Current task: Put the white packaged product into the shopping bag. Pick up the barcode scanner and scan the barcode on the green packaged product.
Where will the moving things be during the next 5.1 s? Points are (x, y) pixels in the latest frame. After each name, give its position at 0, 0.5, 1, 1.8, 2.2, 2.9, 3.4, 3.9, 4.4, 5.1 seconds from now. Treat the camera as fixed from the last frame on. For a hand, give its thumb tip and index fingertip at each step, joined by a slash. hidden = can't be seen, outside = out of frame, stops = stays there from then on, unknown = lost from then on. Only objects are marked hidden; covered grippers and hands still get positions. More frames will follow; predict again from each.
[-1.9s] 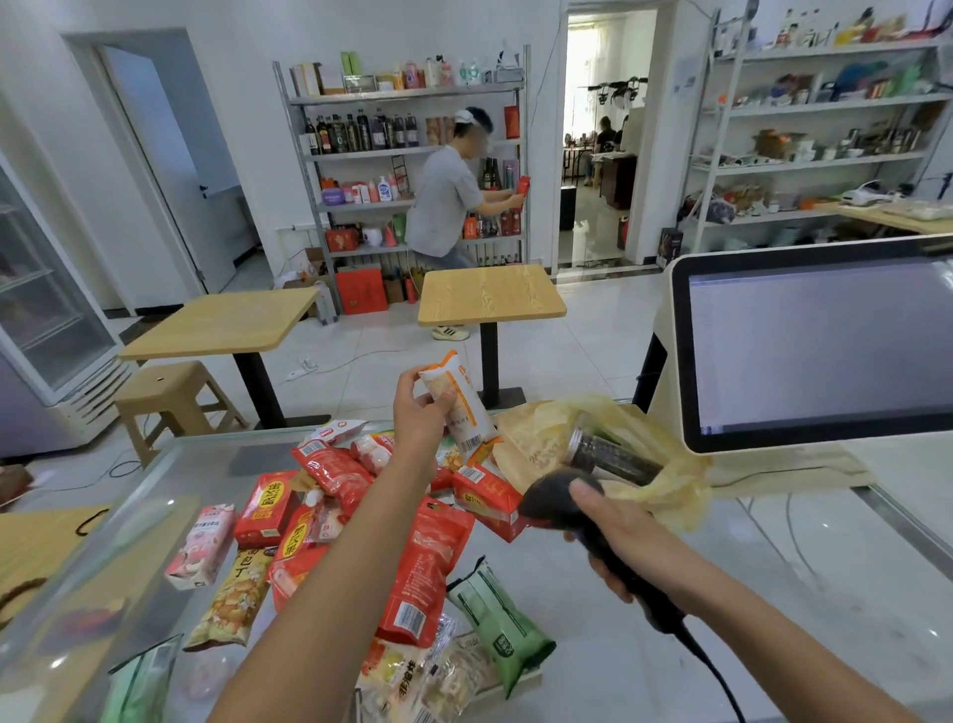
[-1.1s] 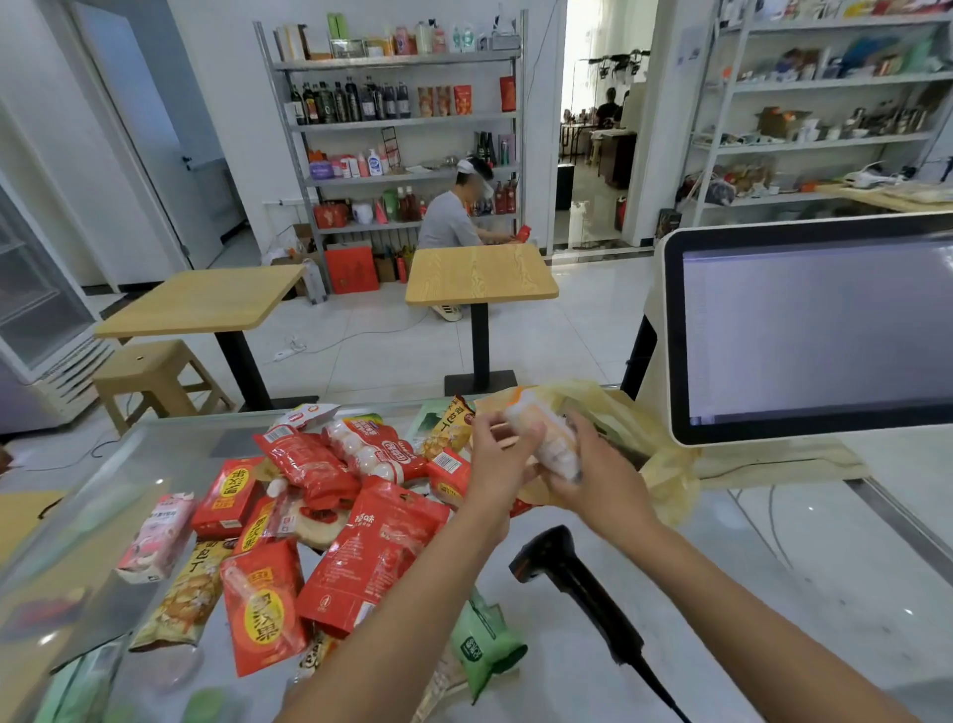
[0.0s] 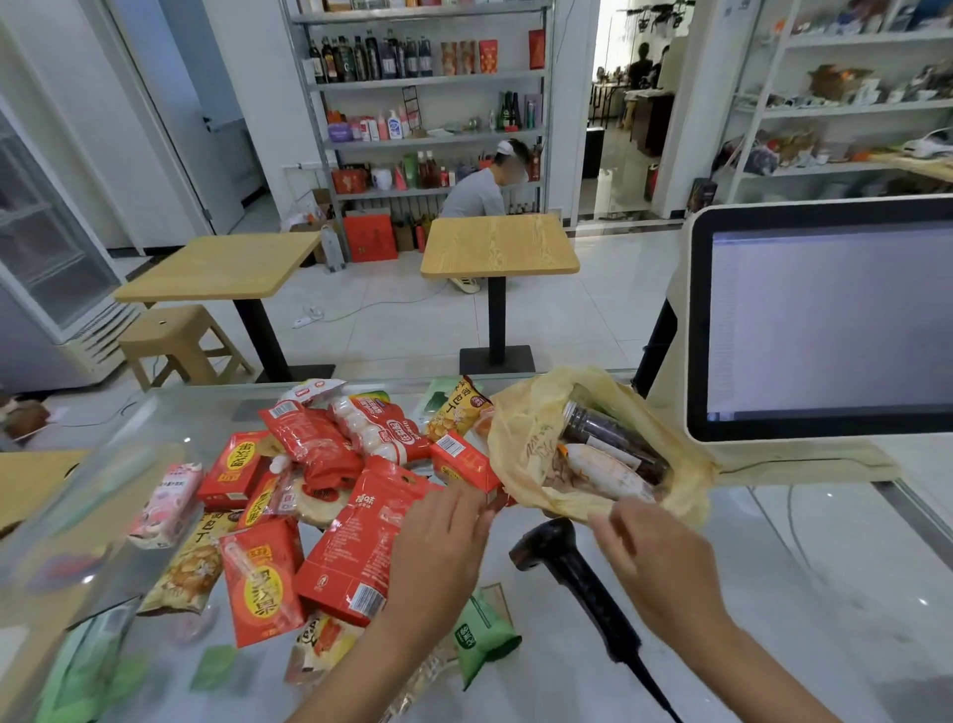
black barcode scanner: (578, 578) (596, 584) (620, 609) (662, 575) (660, 572) (683, 585) (707, 600) (622, 621) stops
green snack packet: (482, 634) (508, 607) (501, 605) (517, 561) (519, 559) (522, 554) (520, 554) (513, 557) (545, 523) (581, 459)
left hand: (491, 513)/(486, 512) (507, 684)/(482, 592) (520, 594)/(497, 542) (514, 580)/(500, 545) (518, 579)/(504, 548) (519, 573)/(503, 545) (519, 574)/(501, 543) (522, 580)/(498, 535) (547, 540)/(544, 496) (515, 485)/(532, 488)
right hand: (588, 510)/(613, 537) (554, 556)/(564, 578) (574, 585)/(587, 593) (595, 512)/(617, 586) (587, 506)/(617, 583) (599, 512)/(632, 601) (622, 521)/(658, 619) (560, 555)/(584, 610) (537, 553)/(536, 470) (595, 481)/(605, 462)

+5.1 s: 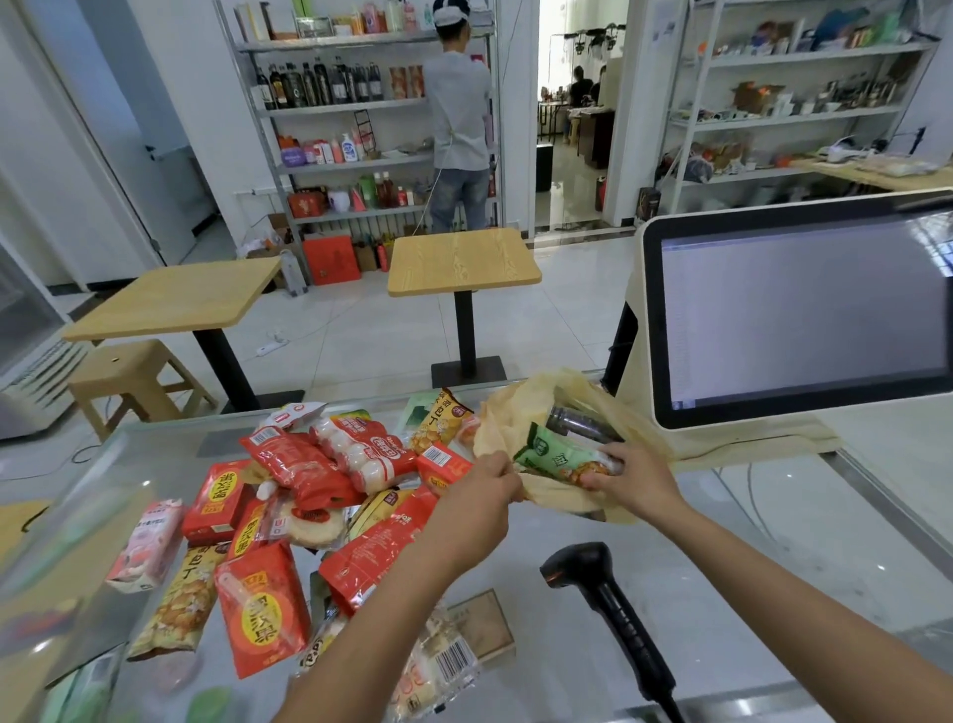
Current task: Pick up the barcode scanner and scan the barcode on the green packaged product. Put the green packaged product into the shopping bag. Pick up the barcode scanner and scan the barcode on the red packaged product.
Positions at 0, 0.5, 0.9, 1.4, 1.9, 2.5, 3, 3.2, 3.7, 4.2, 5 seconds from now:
black barcode scanner: (610, 604) (610, 604) (612, 605) (629, 608) (688, 589) (687, 583) (710, 585) (709, 586) (697, 574) (690, 566) (725, 588)
green snack packet: (563, 456) (540, 473) stops
red pouch with yellow dots: (375, 552) (375, 552) (410, 546) (479, 593) (493, 583) (487, 588) (493, 589) stops
left hand: (504, 486)/(520, 487) (482, 533)/(513, 526) (438, 567)/(394, 518) (490, 597)/(472, 545) (565, 622)/(534, 600) (563, 642)/(529, 543) (564, 653)/(528, 560) (556, 701)/(545, 605) (537, 696)/(535, 637) (536, 705)/(550, 644) (533, 707)/(545, 656)
right hand: (577, 475)/(585, 457) (558, 497)/(579, 496) (579, 571)/(607, 585) (575, 583)/(591, 607) (632, 522)/(650, 613) (608, 505)/(640, 612) (626, 507)/(665, 619) (621, 513)/(657, 625) (617, 503)/(647, 610) (599, 496)/(640, 606) (620, 510)/(666, 629)

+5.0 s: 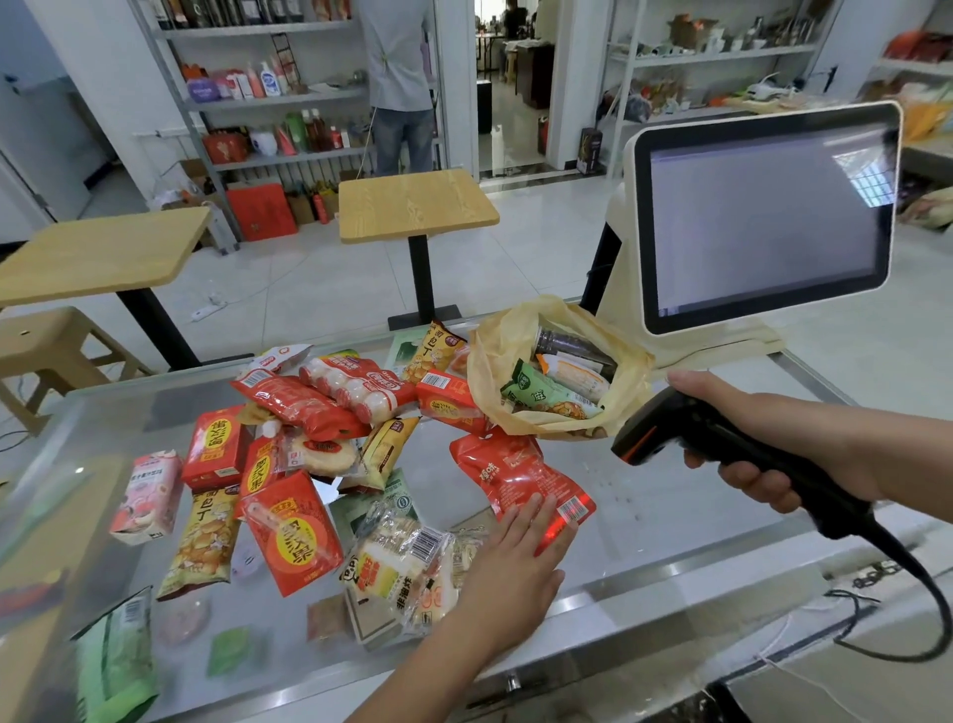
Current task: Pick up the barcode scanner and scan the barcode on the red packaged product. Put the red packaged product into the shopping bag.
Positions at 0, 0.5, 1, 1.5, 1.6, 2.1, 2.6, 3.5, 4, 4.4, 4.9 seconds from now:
black barcode scanner: (730, 444) (753, 443) (737, 454) (634, 497) (623, 494) (620, 496) (620, 496) (620, 496) (620, 496) (624, 490) (632, 493)
red pouch with yellow dots: (520, 482) (521, 482) (520, 480) (523, 461) (534, 435) (541, 359) (596, 362) (563, 341) (534, 344) stops
transparent cracker packet: (444, 578) (444, 578) (444, 578) (444, 578) (444, 578) (444, 578) (444, 578) (444, 578) (444, 578) (444, 578) (506, 542)
left hand: (558, 578)/(561, 540) (558, 578)/(561, 543) (552, 596)/(567, 536) (526, 501)/(530, 467) (517, 438)/(509, 435) (454, 362)/(474, 361) (511, 369)/(498, 368) (479, 332)/(472, 333) (473, 335)/(473, 338) (458, 470)/(458, 464) (520, 525)/(502, 532)
right hand: (656, 379)/(694, 474) (682, 373)/(722, 474) (681, 384)/(692, 485) (611, 431)/(612, 486) (605, 427)/(605, 483) (594, 349)/(562, 354) (614, 376)/(614, 363) (578, 346)/(587, 342) (545, 342)/(556, 351) (609, 443)/(635, 447) (586, 456)/(599, 486)

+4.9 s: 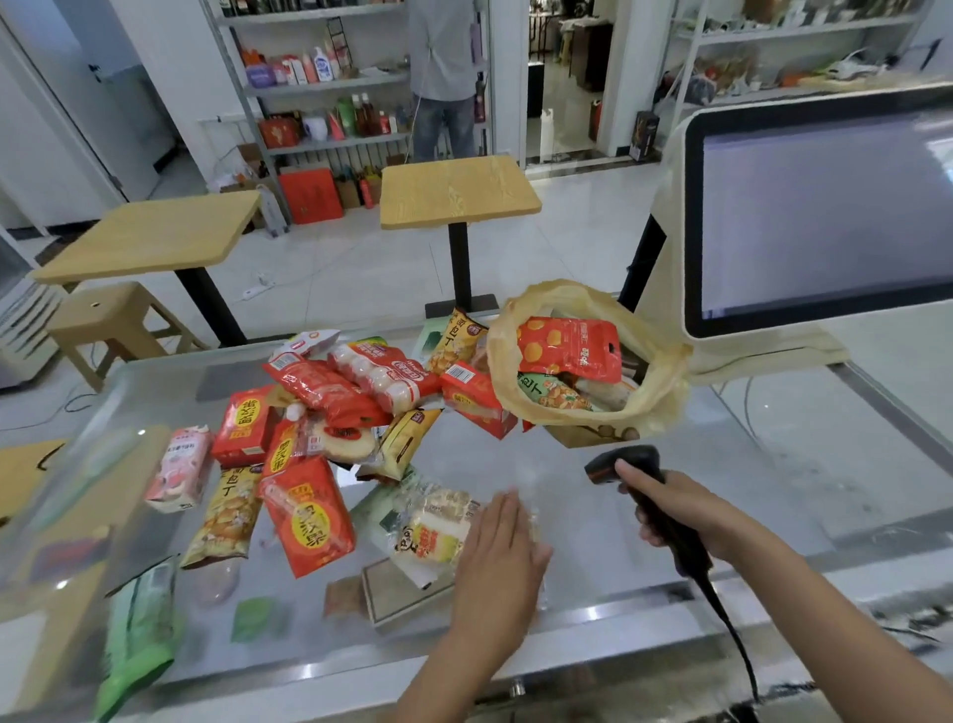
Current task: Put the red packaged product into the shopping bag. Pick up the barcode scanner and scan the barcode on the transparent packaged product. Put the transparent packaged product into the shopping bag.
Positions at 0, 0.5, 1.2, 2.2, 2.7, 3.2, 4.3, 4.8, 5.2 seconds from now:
black barcode scanner: (660, 507) (684, 485) (706, 474) (669, 511) (673, 503) (673, 503) (669, 518) (671, 513) (666, 500)
transparent cracker packet: (521, 544) (530, 503) (548, 490) (550, 454) (576, 366) (549, 373) (559, 381) stops
transparent cracker packet: (436, 529) (436, 529) (436, 529) (436, 529) (436, 529) (436, 529) (507, 554) (559, 537) (551, 497)
left hand: (534, 531)/(518, 535) (569, 594)/(547, 559) (591, 570)/(578, 510) (525, 464)/(528, 464) (511, 372)/(526, 381) (518, 382)/(520, 346) (482, 606)/(491, 562) (527, 631)/(555, 556) (553, 593)/(571, 541)
right hand: (611, 465)/(623, 497) (643, 417)/(641, 492) (636, 405)/(663, 488) (639, 450)/(674, 498) (608, 367)/(612, 364) (560, 370)/(567, 387) (623, 468)/(635, 487) (622, 465)/(641, 495) (624, 449)/(640, 499)

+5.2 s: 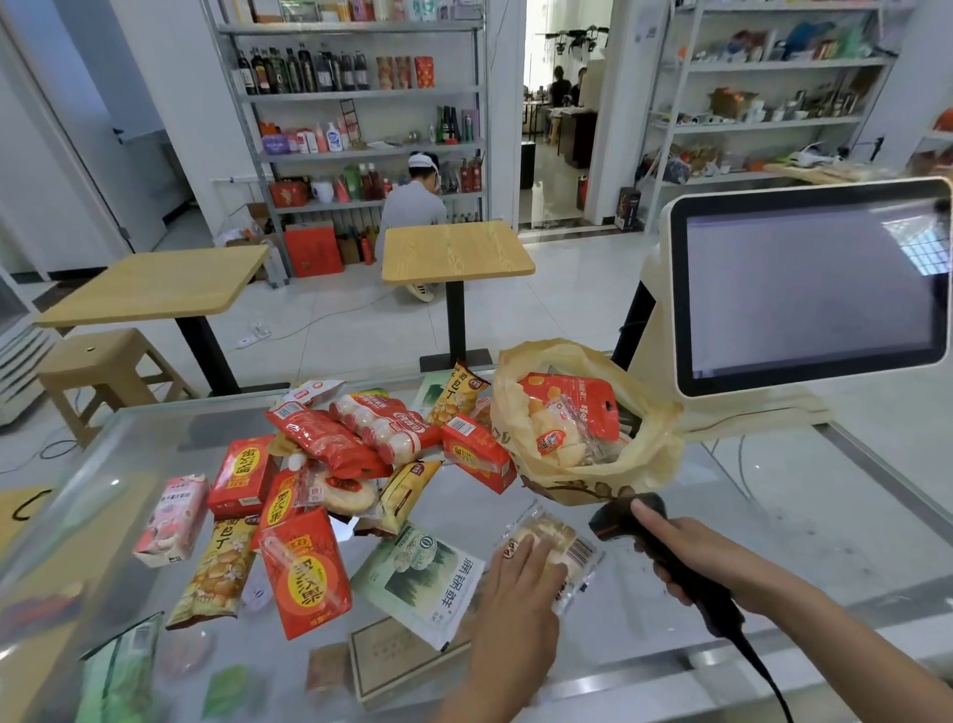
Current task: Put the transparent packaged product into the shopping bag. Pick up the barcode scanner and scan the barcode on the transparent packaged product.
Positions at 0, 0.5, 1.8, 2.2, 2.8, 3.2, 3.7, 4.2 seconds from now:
black barcode scanner: (667, 555) (704, 552) (650, 572) (659, 570) (659, 570) (659, 570) (659, 570) (639, 583)
transparent cracker packet: (552, 552) (545, 553) (538, 548) (565, 526) (574, 404) (538, 397) stops
flat green and white sachet: (418, 581) (418, 581) (418, 581) (418, 581) (418, 581) (418, 581) (398, 564) (457, 544)
left hand: (554, 657)/(571, 600) (569, 610)/(556, 573) (555, 584)/(547, 577) (541, 548)/(549, 544) (521, 394)/(469, 370) (514, 385)/(493, 356) (460, 586)/(443, 565) (504, 586)/(500, 527)
right hand: (624, 502)/(640, 555) (654, 472)/(656, 555) (619, 505)/(616, 551) (604, 533)/(585, 473) (578, 386)/(581, 397) (535, 386)/(565, 413) (620, 460)/(638, 463) (621, 516)/(623, 550)

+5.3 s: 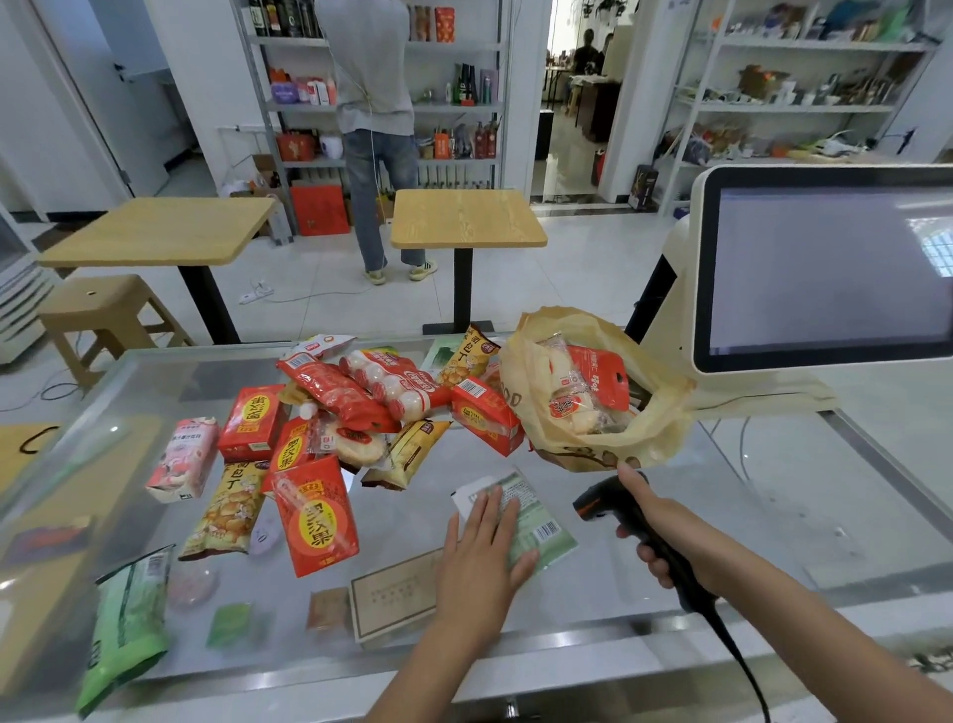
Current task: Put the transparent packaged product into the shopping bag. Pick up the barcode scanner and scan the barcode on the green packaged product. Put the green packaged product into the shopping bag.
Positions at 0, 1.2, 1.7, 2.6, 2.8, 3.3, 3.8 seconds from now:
black barcode scanner: (648, 537) (624, 531) stops
flat green and white sachet: (520, 517) (510, 517) (562, 455) (539, 335) (551, 368) stops
yellow plastic shopping bag: (594, 391) (594, 391) (594, 391) (585, 376) (568, 380) (567, 389) (571, 380)
left hand: (537, 546)/(517, 491) (529, 617)/(529, 570) (531, 438)/(532, 448) (499, 332)/(509, 317) (480, 342)/(486, 334) (485, 356)/(505, 351) (494, 361)/(498, 347)
right hand: (615, 465)/(619, 539) (597, 457)/(602, 523) (561, 463)/(556, 442) (520, 355)/(540, 357) (586, 338)/(591, 344) (660, 394)/(655, 393) (665, 321)/(653, 333)

